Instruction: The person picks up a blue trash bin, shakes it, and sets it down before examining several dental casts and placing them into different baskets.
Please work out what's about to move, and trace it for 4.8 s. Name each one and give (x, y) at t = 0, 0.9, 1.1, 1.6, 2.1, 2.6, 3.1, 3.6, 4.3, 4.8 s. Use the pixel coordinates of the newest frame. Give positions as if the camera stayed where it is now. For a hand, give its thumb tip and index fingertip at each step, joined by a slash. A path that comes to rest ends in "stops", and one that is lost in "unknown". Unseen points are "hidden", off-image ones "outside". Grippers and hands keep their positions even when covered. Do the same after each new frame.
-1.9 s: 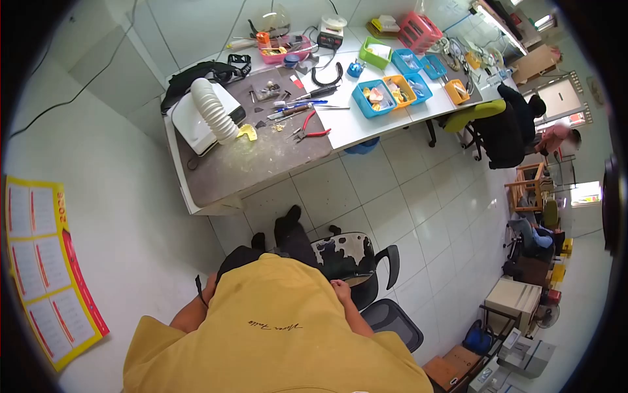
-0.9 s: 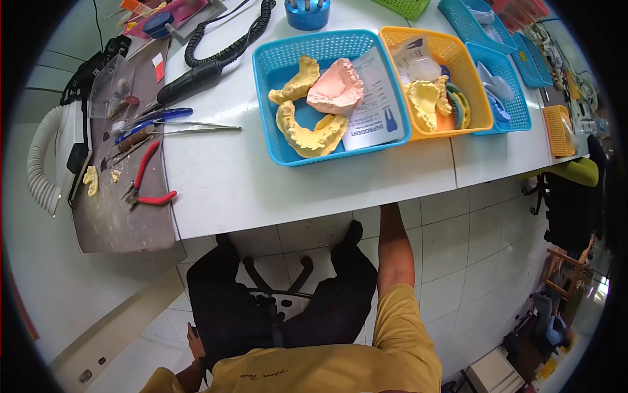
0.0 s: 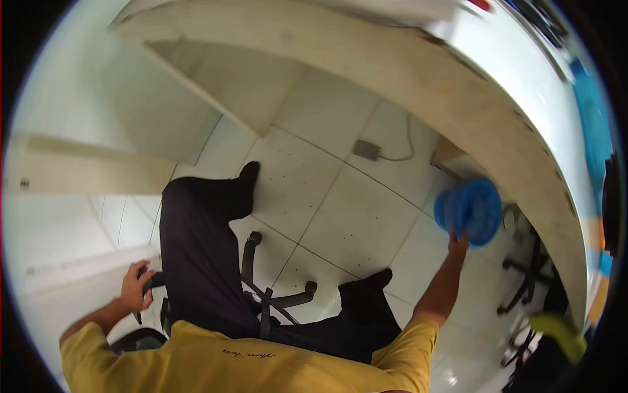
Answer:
blue trash bin with plastic liner: (469, 211) (386, 200) (299, 241) (295, 257) (409, 221) (433, 230) (457, 240) (480, 250) stops
black office chair with worn seat: (257, 314) (301, 336) (315, 336) (339, 336) (348, 351) (367, 333) (360, 315) (308, 287) (236, 215) (236, 215)
left hand: (147, 290)/(151, 270) (200, 357)/(199, 338) (219, 368)/(216, 350) (249, 381)/(243, 363) (249, 383)/(240, 369) (267, 362)/(264, 342) (236, 303)/(236, 278) (201, 206)/(203, 181) unknown
right hand: (458, 225)/(460, 223) (417, 227)/(423, 216) (369, 252)/(370, 237) (368, 266)/(367, 249) (411, 238)/(411, 234) (455, 230)/(453, 229) (436, 219)/(434, 215) (413, 185)/(420, 180) (414, 239)/(433, 224) unknown

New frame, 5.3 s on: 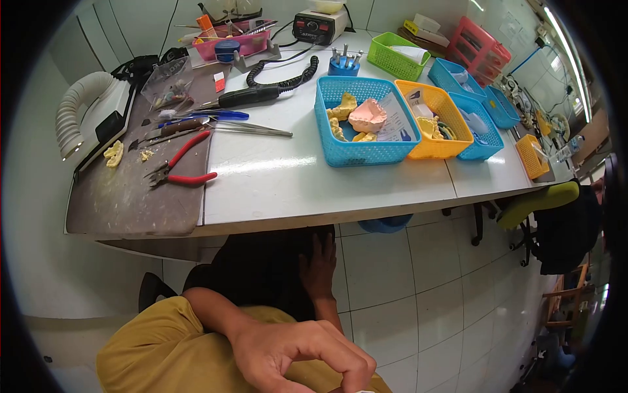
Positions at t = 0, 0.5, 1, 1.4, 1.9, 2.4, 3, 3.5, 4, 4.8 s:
wide yellow partial dental cast: (363, 138) (363, 138) (363, 138) (363, 138) (363, 138) (340, 107) (305, 65) (182, 132) (185, 136) (185, 139)
left hand: outside outside outside (206, 373)/(315, 361) (164, 229)/(175, 211) (173, 168)/(179, 156) (159, 167)/(166, 145) (155, 143)/(165, 116) (160, 137)/(170, 123) (157, 135)/(171, 126)
right hand: (301, 255)/(316, 233) (315, 256)/(326, 241) (313, 258)/(322, 245) (309, 262)/(315, 251) (430, 166)/(426, 149) (339, 103)/(340, 97) (295, 62)/(307, 60) (173, 129)/(183, 127) stops

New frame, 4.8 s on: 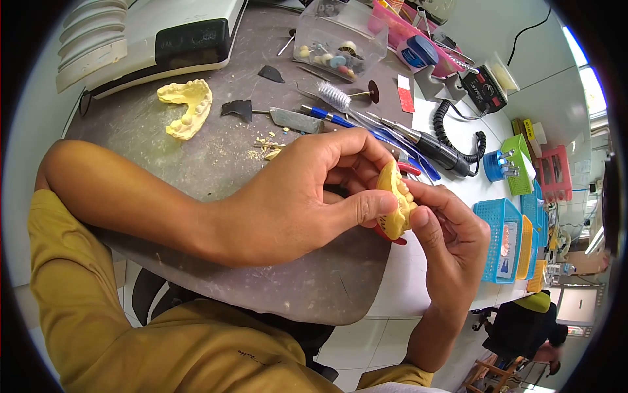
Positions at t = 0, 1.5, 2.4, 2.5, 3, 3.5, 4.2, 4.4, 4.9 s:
wide yellow partial dental cast: (394, 200) (402, 220) (403, 222) (403, 223) (406, 233) (415, 237) (408, 247) (406, 240) (406, 241)
left hand: (396, 202)/(395, 172) (387, 239)/(399, 204) (387, 244)/(397, 209) (387, 245)/(397, 212) (381, 247)/(399, 226) (380, 248)/(406, 211) (384, 239)/(405, 204) (386, 231)/(407, 201) (389, 229)/(407, 204)
right hand: (409, 204)/(404, 179) (390, 244)/(422, 206) (394, 243)/(424, 207) (394, 243)/(425, 209) (395, 244)/(419, 232) (383, 261)/(430, 210) (375, 255)/(435, 236) stops

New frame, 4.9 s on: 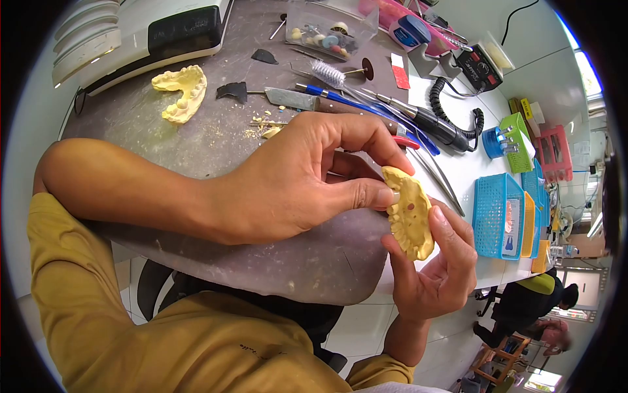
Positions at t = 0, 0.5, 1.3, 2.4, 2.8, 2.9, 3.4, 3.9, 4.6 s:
wide yellow partial dental cast: (409, 212) (419, 217) (408, 220) (410, 216) (404, 219) (404, 219) (401, 219) stops
left hand: (391, 198)/(407, 172) (389, 222)/(411, 204) (389, 230)/(410, 195) (392, 222)/(405, 193) (394, 209)/(384, 206) (392, 209)/(382, 206) (394, 207)/(382, 205) (394, 205)/(382, 202) (391, 211)/(381, 208)
right hand: (378, 232)/(434, 203) (409, 238)/(426, 195) (420, 229)/(426, 194) (412, 229)/(433, 183) (397, 229)/(422, 184) stops

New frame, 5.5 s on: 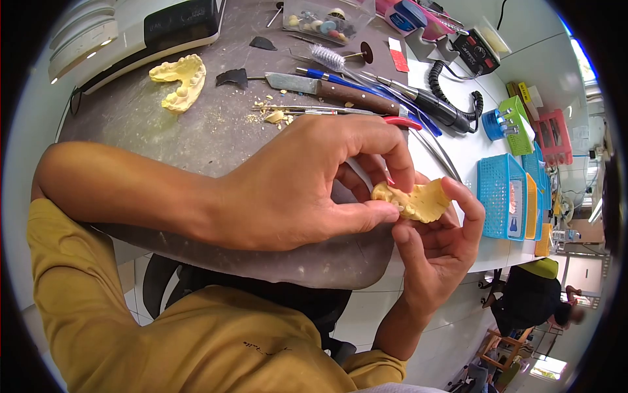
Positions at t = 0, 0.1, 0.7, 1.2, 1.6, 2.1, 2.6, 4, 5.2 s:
wide yellow partial dental cast: (413, 200) (412, 202) (412, 210) (410, 211) (409, 213) (406, 213) (374, 201) (501, 222) (501, 222)
left hand: (389, 212)/(403, 185) (387, 213)/(404, 186) (373, 217)/(387, 203) (378, 224)/(389, 213) (375, 221)/(385, 212) (376, 220)/(384, 209) (375, 232)/(406, 187) (385, 221)/(375, 206) (369, 222)/(386, 218)
right hand: (396, 224)/(445, 177) (398, 226)/(448, 181) (397, 229)/(449, 202) (397, 231)/(449, 213) (392, 229)/(446, 214) (393, 230)/(444, 207) (408, 228)/(441, 189) (516, 187)/(523, 181) (442, 345)/(437, 337)

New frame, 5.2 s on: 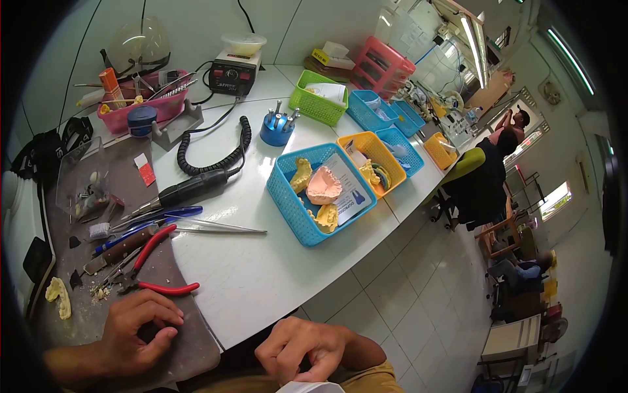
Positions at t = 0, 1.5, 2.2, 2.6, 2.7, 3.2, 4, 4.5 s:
narrow yellow partial dental cast: (369, 172) (369, 172) (375, 171) (361, 151) (323, 173) (131, 310) (138, 309) (143, 308)
left hand: (172, 327)/(175, 321) (183, 336)/(188, 329) (182, 337)/(187, 329) (177, 333)/(181, 326) (171, 328)/(175, 317) (140, 302)/(142, 273) (143, 302)/(147, 278) (152, 307)/(144, 287)
right hand: (296, 384)/(298, 375) (386, 165)/(391, 162) (382, 174)/(385, 169) (375, 158)/(381, 154) (353, 174)/(360, 166) (177, 306)/(178, 289) stops

